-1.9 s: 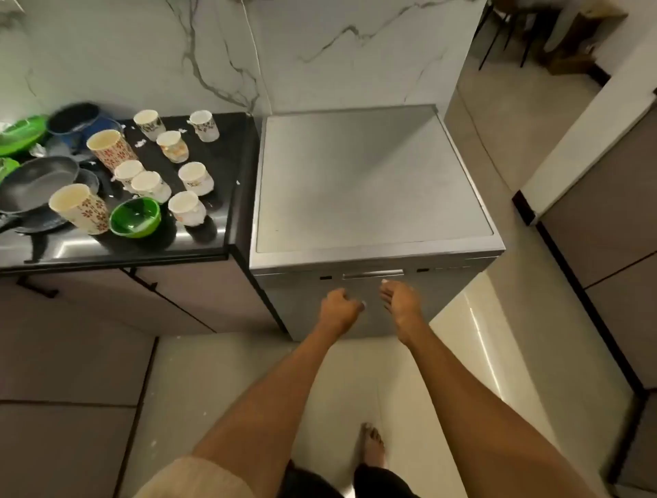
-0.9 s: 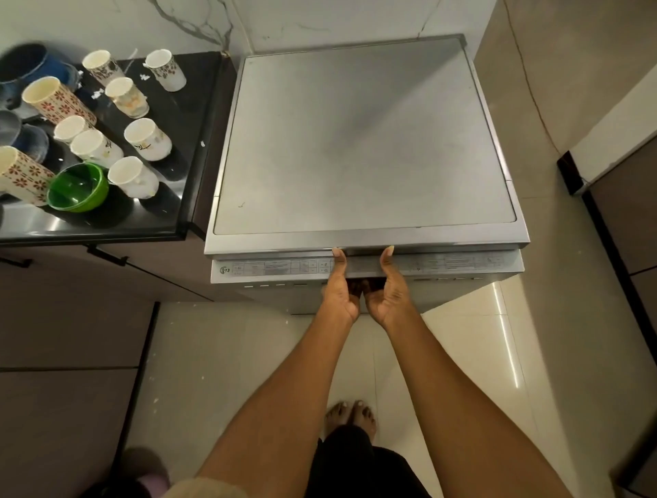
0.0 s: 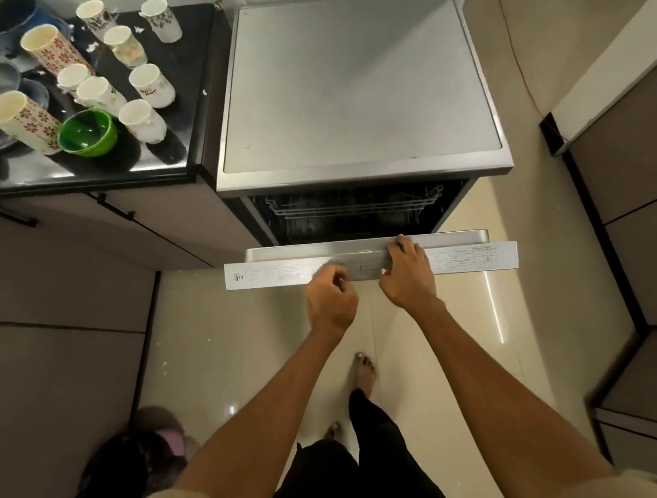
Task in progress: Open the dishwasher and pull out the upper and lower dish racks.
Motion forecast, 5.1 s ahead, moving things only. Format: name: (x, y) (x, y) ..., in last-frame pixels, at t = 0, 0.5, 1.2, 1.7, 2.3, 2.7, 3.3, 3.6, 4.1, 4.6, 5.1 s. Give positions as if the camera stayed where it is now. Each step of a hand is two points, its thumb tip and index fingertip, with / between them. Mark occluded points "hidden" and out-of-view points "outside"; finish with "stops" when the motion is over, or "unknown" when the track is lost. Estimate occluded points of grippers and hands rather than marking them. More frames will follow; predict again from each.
steel dishwasher door: (368, 259) (365, 323) (366, 341) (362, 340) (360, 336) stops
wire dish rack with plate tines: hidden (349, 221) (349, 221) (349, 221) (349, 221) (349, 221) (349, 221) (349, 221) (349, 221) (350, 226) (350, 237)
left hand: (343, 283)/(346, 275) (339, 402)/(339, 346) (362, 436)/(350, 395) (364, 447)/(353, 413) (357, 444)/(352, 413) (357, 442)/(352, 412) (357, 412)/(349, 380) (348, 355)/(340, 325) (348, 263)/(342, 237) (354, 258)/(347, 229) (357, 284)/(349, 256)
right hand: (381, 275)/(390, 246) (394, 390)/(399, 342) (408, 425)/(398, 393) (396, 446)/(392, 412) (385, 444)/(387, 409) (383, 442)/(386, 407) (377, 417)/(383, 381) (374, 360)/(378, 327) (357, 265)/(366, 235) (356, 256)/(363, 226) (359, 286)/(367, 255)

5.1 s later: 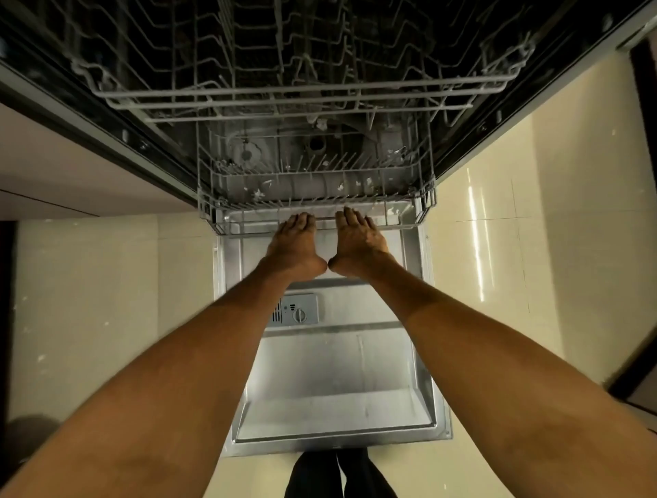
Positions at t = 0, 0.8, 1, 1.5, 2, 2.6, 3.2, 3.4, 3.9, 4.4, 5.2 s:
wire dish rack with plate tines: (316, 169) (325, 240) (327, 266) (328, 273) (329, 289) stops
wire dish rack with spray arm: (306, 56) (306, 56) (306, 56) (306, 56) (306, 56) (314, 62) (317, 120) (315, 147) (322, 205) (325, 244) (326, 256)
left hand: (322, 262)/(309, 209) (326, 428)/(321, 370) (333, 467)/(324, 409) (345, 483)/(324, 416) (310, 333)/(288, 253) (289, 162)/(243, 69) (288, 294)/(251, 202) (285, 365)/(253, 269) outside/(266, 404) outside/(271, 497) outside
right hand: (325, 263)/(342, 205) (340, 423)/(349, 359) (333, 461)/(348, 393) (329, 476)/(348, 402) (351, 334)/(376, 252) (360, 163)/(399, 59) (383, 294)/(417, 191) (385, 363)/(420, 255) outside/(434, 394) outside/(444, 490) outside

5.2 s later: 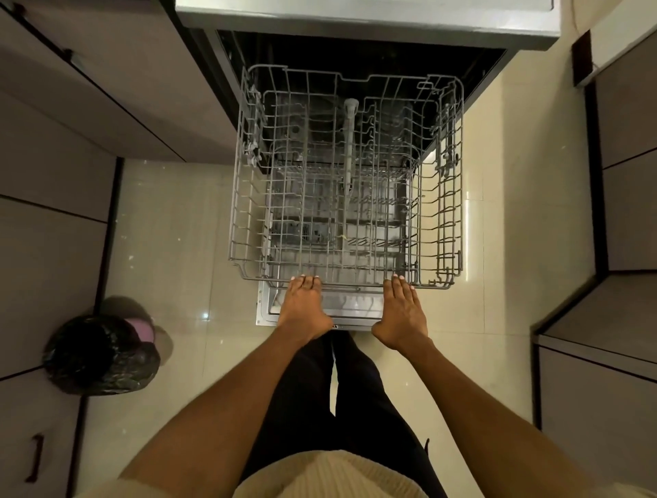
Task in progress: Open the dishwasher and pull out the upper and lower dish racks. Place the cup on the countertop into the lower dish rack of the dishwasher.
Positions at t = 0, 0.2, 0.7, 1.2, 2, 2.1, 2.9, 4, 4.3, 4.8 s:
tall red floral mug: hidden hidden outside outside outside outside outside outside outside (157, 174)
left hand: (328, 320)/(316, 274) (323, 314)/(314, 270) (301, 259)/(273, 205) (146, 195)/(82, 120) outside outside outside outside outside (153, 140)/(148, 132)
right hand: (369, 323)/(391, 276) (368, 317)/(388, 272) (294, 263)/(312, 205) (140, 195)/(134, 110) outside outside outside outside outside (89, 177)/(144, 171)

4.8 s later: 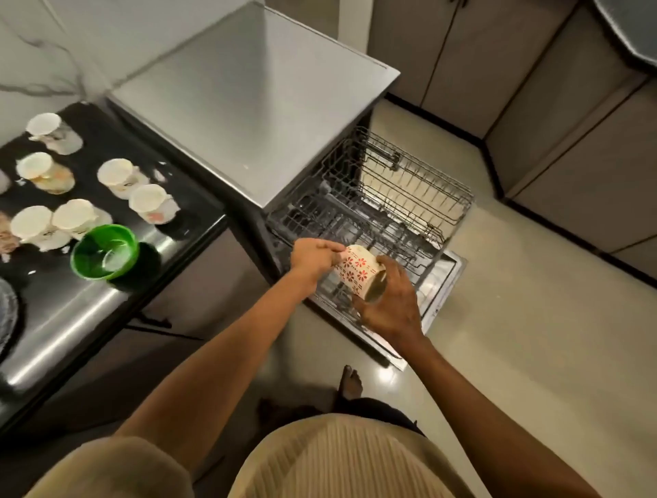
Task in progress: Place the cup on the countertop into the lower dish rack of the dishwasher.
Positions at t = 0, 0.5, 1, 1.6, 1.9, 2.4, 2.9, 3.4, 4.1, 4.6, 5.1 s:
tall red floral mug: (360, 272) (400, 280) (400, 264) (388, 274) (385, 277) (385, 281) (386, 282) (387, 279) hidden hidden hidden
left hand: (344, 258)/(345, 253) (378, 287)/(391, 280) (361, 293)/(370, 288) (362, 302)/(374, 287) (359, 305)/(375, 285) (364, 302)/(374, 285) (367, 301)/(375, 281) (372, 293)/(375, 273) (325, 209)/(316, 169) (190, 199)/(165, 164) (55, 218)/(8, 181)
right hand: (350, 300)/(377, 260) (390, 289)/(418, 269) (391, 265)/(416, 259) (375, 274)/(400, 271) (373, 279)/(396, 276) (381, 287)/(403, 276) (378, 292)/(401, 284) (384, 293)/(400, 282) (322, 210)/(328, 171) (188, 195)/(171, 156) (60, 212)/(27, 172)

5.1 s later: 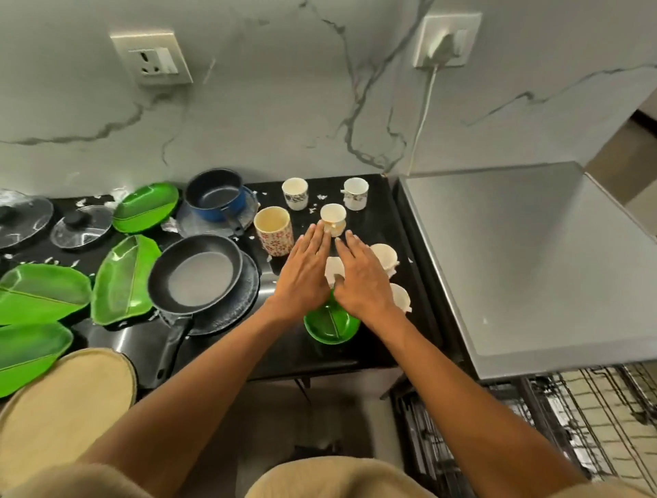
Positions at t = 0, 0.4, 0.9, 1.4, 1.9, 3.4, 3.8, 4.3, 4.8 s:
tall red floral mug: (274, 231) (274, 231) (274, 229) (276, 215) (307, 215) outside outside outside outside
left hand: (327, 275)/(324, 232) (284, 246)/(278, 215) (265, 246)/(275, 235) (267, 215)/(271, 207) (294, 197)/(294, 191) (595, 486)/(614, 480) outside/(550, 494) outside/(527, 479) outside/(512, 483)
right hand: (336, 275)/(341, 235) (293, 250)/(284, 218) (284, 239)/(280, 229) (289, 213)/(282, 202) (317, 249)/(316, 211) outside outside outside (542, 492)/outside

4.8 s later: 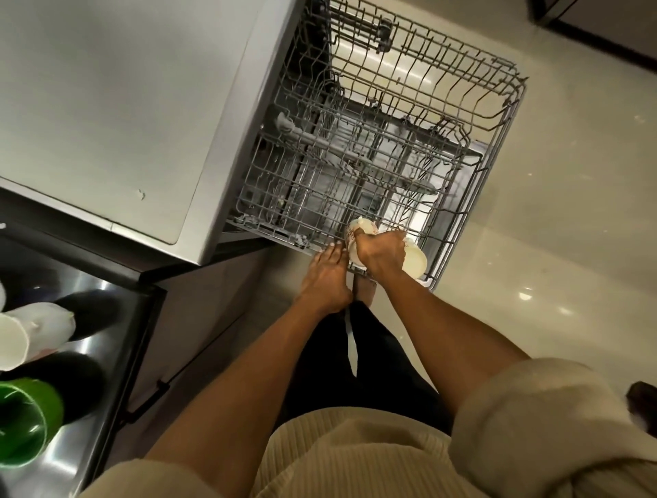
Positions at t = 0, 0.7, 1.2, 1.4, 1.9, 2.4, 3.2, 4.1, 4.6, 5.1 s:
small green bowl: (26, 422) (26, 422) (26, 422) (26, 422) (26, 422) (26, 422) (26, 422) (76, 409) (258, 327) (333, 256)
left hand: (352, 285)/(342, 244) (353, 277)/(344, 240) (350, 277)/(342, 238) (351, 277)/(341, 238) (332, 283)/(319, 233) (239, 327)/(192, 285) (19, 486)/outside (76, 459)/(70, 454) (243, 346)/(233, 336) (316, 268)/(310, 269)
right hand: (358, 228)/(394, 237) (364, 239)/(371, 248) (366, 255)/(370, 258) (360, 262)/(368, 257) (347, 281)/(349, 230) (242, 314)/(219, 261) (43, 450)/outside (111, 424)/(74, 432) (277, 364)/(239, 314) (352, 290)/(316, 240)

